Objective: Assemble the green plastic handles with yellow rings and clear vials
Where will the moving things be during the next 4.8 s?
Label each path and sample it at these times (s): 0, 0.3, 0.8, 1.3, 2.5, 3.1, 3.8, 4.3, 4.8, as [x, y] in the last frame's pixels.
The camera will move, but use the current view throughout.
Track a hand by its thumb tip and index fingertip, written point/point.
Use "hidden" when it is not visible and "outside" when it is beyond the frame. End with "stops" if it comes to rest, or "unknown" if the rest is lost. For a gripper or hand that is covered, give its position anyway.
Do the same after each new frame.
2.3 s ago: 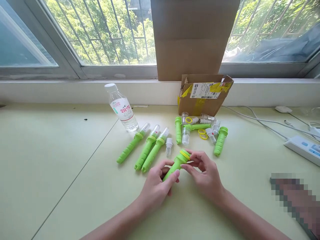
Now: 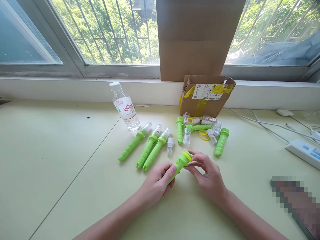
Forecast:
left hand: [178, 167]/[175, 181] [182, 172]/[174, 174] [179, 170]/[182, 174] [182, 171]/[177, 176] [181, 170]/[178, 182] [184, 175]/[173, 175] [181, 171]/[181, 182] [186, 178]/[175, 175] [184, 175]/[178, 178]
right hand: [189, 166]/[191, 163] [188, 166]/[191, 166] [185, 172]/[190, 163] [189, 166]/[191, 166] [189, 167]/[190, 165] [189, 166]/[191, 168] [190, 167]/[192, 167] [190, 168]/[192, 172] [190, 166]/[192, 168]

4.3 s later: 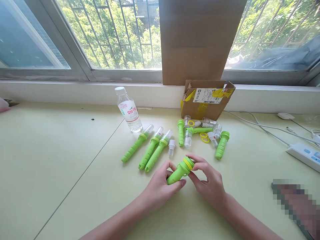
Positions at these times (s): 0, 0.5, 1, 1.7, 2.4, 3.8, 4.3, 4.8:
left hand: [187, 180]/[177, 176] [185, 177]/[179, 179] [182, 171]/[182, 180] [185, 175]/[183, 179] [186, 177]/[176, 177] [189, 182]/[177, 179] [187, 179]/[177, 179] [187, 178]/[177, 179]

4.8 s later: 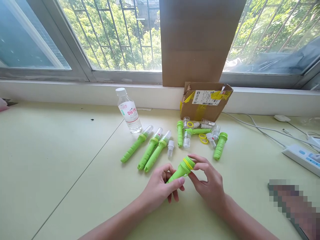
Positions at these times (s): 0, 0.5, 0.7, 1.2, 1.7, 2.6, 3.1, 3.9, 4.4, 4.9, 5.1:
left hand: [185, 178]/[176, 180] [183, 175]/[181, 181] [182, 172]/[184, 182] [186, 180]/[179, 176] [184, 176]/[175, 178] [185, 179]/[176, 178] [183, 173]/[183, 179] [185, 178]/[174, 177] [180, 170]/[179, 184] [182, 173]/[177, 180] [182, 173]/[183, 183]
right hand: [191, 169]/[194, 172] [191, 168]/[192, 170] [190, 168]/[191, 169] [190, 168]/[192, 170] [191, 168]/[191, 170] [190, 169]/[191, 172] [190, 169]/[191, 170] [190, 169]/[191, 171] [186, 173]/[188, 165] [187, 173]/[189, 168] [191, 169]/[192, 170]

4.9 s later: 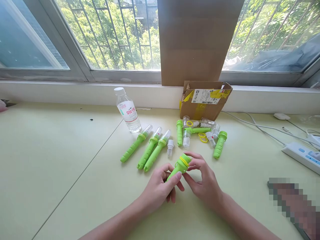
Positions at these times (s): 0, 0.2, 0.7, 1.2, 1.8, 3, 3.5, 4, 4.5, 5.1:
right hand: [186, 172]/[188, 167] [190, 168]/[191, 169] [189, 168]/[190, 171] [191, 167]/[190, 170] [190, 168]/[189, 169] [189, 167]/[189, 169] [189, 167]/[188, 169] [189, 168]/[188, 169] [188, 169]/[187, 168] [185, 171]/[186, 167]

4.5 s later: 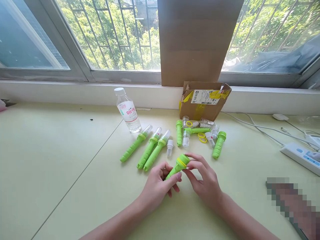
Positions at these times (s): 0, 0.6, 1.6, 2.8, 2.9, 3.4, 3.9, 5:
left hand: [182, 173]/[175, 177] [180, 170]/[175, 176] [182, 171]/[175, 176] [183, 174]/[174, 176] [182, 173]/[172, 176] [178, 168]/[177, 180] [183, 174]/[174, 177] [176, 166]/[182, 176]

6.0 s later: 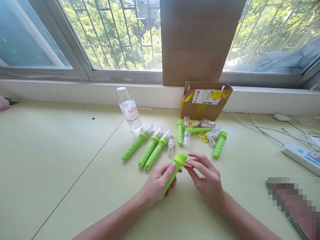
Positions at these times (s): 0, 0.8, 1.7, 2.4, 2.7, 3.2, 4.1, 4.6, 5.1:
green plastic handle: [173, 173] [162, 163] [162, 161] [162, 162] [163, 161] [170, 164] [176, 171] [168, 169] [169, 169]
yellow rubber rings: [179, 161] [163, 151] [162, 151] [164, 152] [167, 151] [177, 158] [184, 168] [168, 163] [169, 162]
small clear vial with white base: [171, 147] [171, 147] [175, 160] [194, 157] [194, 158] [201, 158] [199, 166] [171, 147] [173, 148]
clear plastic cap: [187, 138] [187, 138] [187, 138] [187, 138] [187, 138] [187, 138] [187, 138] [187, 138] [188, 149]
left hand: [177, 164]/[181, 174] [172, 160]/[167, 169] [171, 159]/[166, 169] [172, 160]/[166, 169] [169, 161]/[167, 165] [172, 166]/[172, 160] [176, 174]/[179, 168] [173, 170]/[172, 172] [174, 171]/[172, 172]
right hand: [191, 166]/[186, 166] [180, 171]/[174, 165] [182, 163]/[176, 159] [192, 161]/[192, 147] [192, 159]/[190, 151] [199, 158]/[201, 156] [194, 163]/[196, 165] [192, 156]/[190, 148] [190, 155]/[187, 147]

